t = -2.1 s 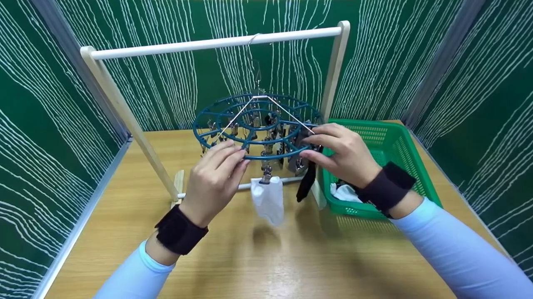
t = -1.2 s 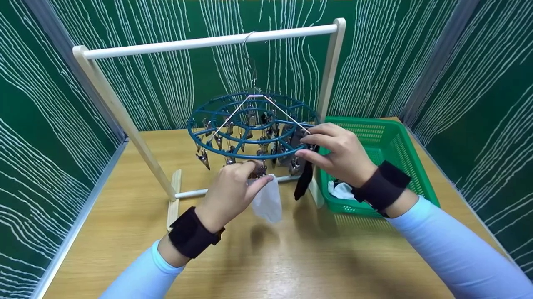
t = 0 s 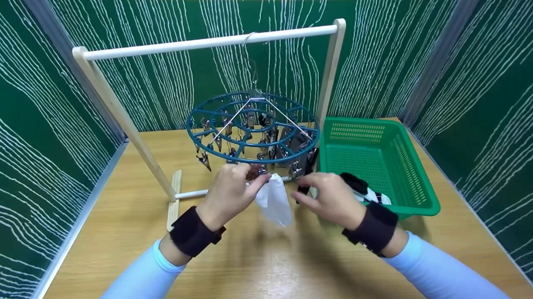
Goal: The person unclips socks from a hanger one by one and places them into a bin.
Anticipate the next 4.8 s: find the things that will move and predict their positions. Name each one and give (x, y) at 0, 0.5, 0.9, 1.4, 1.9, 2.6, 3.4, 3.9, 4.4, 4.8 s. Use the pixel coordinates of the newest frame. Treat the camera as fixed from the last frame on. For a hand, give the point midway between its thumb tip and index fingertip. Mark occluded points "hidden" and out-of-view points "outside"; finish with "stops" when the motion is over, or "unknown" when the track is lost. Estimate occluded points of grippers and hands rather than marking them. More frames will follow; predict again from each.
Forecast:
white sock: (275, 199) (276, 193) (275, 192) (287, 204) (299, 202) (349, 159) (358, 160) (344, 166) (340, 170) (347, 171)
right hand: (303, 189) (292, 200) (295, 195) (299, 190) (309, 185) (359, 144) (375, 143) (361, 165) (358, 170) (350, 151)

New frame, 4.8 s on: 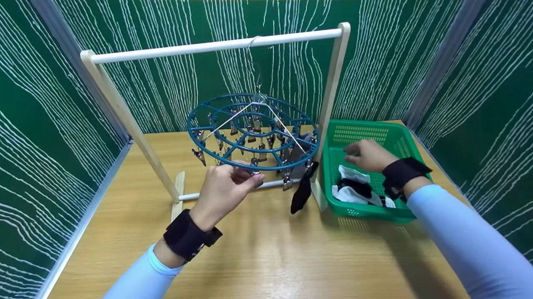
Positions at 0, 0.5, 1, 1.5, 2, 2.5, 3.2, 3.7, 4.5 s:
left hand: (272, 173) (271, 172) (269, 177) (272, 168) (261, 161) (239, 156) (216, 143) (227, 154) (279, 174)
right hand: (353, 154) (342, 139) (327, 140) (328, 135) (322, 141) (321, 142) (320, 145) (318, 147) (317, 148)

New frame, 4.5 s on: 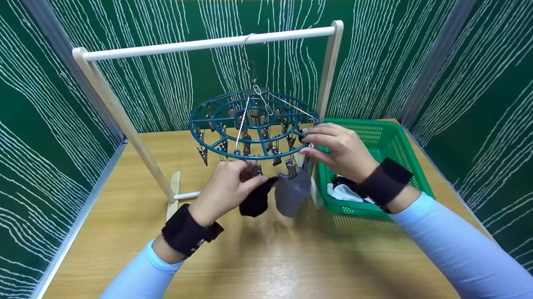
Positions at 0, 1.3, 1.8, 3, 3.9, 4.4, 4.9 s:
black sock: (257, 199) (257, 199) (265, 199) (272, 202) (301, 185) (329, 149) (346, 137)
right hand: (313, 146) (301, 193) (285, 203) (287, 206) (319, 175) (349, 138) (366, 127)

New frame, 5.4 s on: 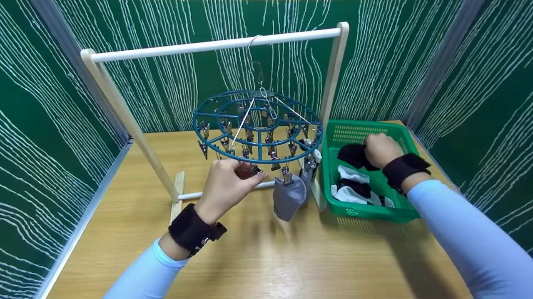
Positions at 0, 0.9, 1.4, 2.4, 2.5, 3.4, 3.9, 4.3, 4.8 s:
black sock: (354, 155) (345, 172) (354, 172) stops
left hand: (273, 174) (270, 174) (270, 174) (267, 173) (268, 173) (260, 176) (267, 159) (257, 158) (261, 167)
right hand: (379, 149) (369, 172) (365, 158) (345, 136) (339, 138) (326, 139) (325, 140) (322, 142) (319, 141)

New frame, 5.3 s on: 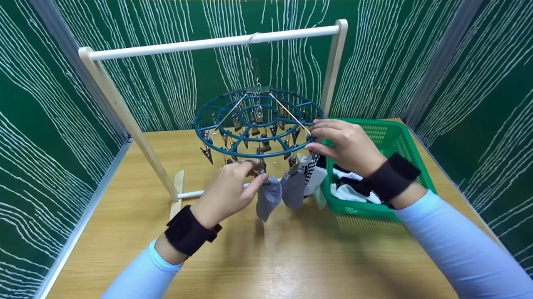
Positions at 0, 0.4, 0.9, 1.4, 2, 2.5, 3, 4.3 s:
gray sock: (269, 198) (269, 198) (269, 198) (269, 198) (274, 194) (272, 190) (272, 192) (301, 208)
right hand: (318, 141) (320, 142) (322, 158) (307, 201) (282, 208) (282, 201) (291, 202) (310, 193)

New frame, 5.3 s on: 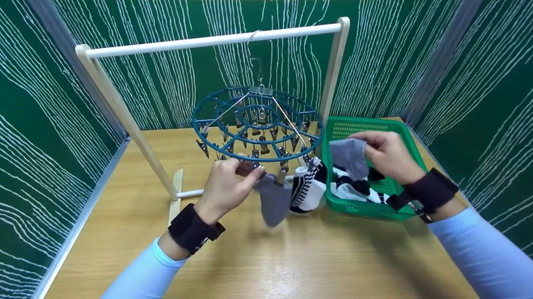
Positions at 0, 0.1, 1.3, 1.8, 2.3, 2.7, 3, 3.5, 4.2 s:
gray sock: (350, 156) (353, 151) (358, 161) (349, 168) (354, 170) (354, 170) hidden hidden hidden
left hand: (272, 169) (272, 169) (272, 169) (273, 170) (272, 170) (270, 169) (269, 168) (262, 169) (255, 154)
right hand: (364, 141) (370, 135) (371, 157) (362, 169) (358, 159) (348, 139) (336, 136) (325, 139) (325, 137)

